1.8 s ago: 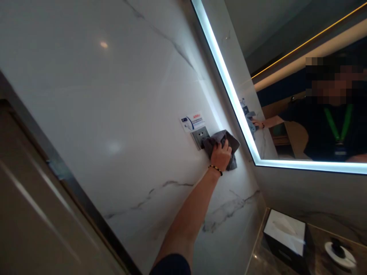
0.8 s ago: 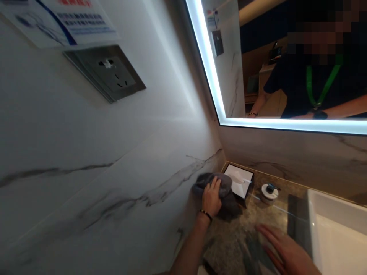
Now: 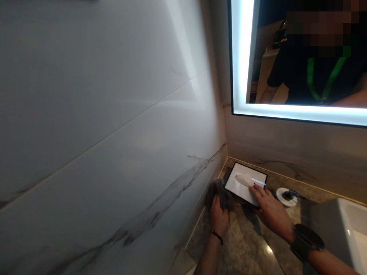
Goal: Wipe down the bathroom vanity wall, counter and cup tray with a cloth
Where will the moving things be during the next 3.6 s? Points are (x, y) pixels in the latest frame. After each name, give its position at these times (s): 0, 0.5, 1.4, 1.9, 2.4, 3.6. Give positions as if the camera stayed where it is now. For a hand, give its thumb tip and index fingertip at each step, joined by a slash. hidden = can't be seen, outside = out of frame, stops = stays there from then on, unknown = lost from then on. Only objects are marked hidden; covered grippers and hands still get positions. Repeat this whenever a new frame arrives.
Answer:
grey cleaning cloth: (217, 194) (233, 161) (271, 172) (219, 184) hidden (280, 241)
black tissue box with white top: (246, 186) (243, 217) (241, 211) (247, 203) (241, 177) (241, 175)
white soap dispenser with black pump: (287, 197) (287, 197) (287, 197) (287, 197) (287, 197) (290, 191)
left hand: (220, 214)/(220, 194) (229, 180)/(238, 170) (260, 176)/(272, 179) (214, 205)/(220, 193) unknown
right hand: (257, 205)/(251, 188) (276, 248)/(250, 218) (270, 236)/(247, 214) (271, 232)/(253, 207) (248, 197)/(246, 181) (299, 188)/(297, 189)

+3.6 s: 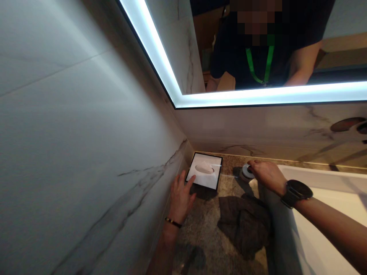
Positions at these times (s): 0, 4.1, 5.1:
grey cleaning cloth: (245, 222) outside outside
white soap dispenser with black pump: (248, 172) (268, 160) (268, 160)
left hand: (192, 193)/(195, 177) outside outside

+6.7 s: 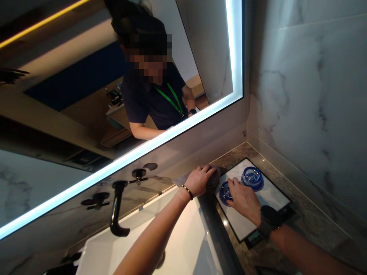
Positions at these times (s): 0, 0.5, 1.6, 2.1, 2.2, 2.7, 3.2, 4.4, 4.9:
grey cleaning cloth: (205, 178) (225, 185) (269, 197) (190, 218) (187, 218) (185, 182) (200, 174) hidden hidden
blue glass cup: (228, 192) (274, 216) (322, 223) (236, 197) (229, 194) stops
left hand: (204, 183)/(215, 171) (237, 195)/(238, 187) (287, 215)/(285, 205) (204, 225)/(210, 212) (195, 225)/(203, 207) (194, 182)/(199, 172) (212, 181)/(209, 180) unknown
right hand: (230, 199)/(229, 184) (288, 215)/(280, 213) (344, 225)/(326, 222) (236, 204)/(240, 189) (228, 199)/(231, 186) (233, 215)/(237, 194) (257, 224)/(246, 204) unknown

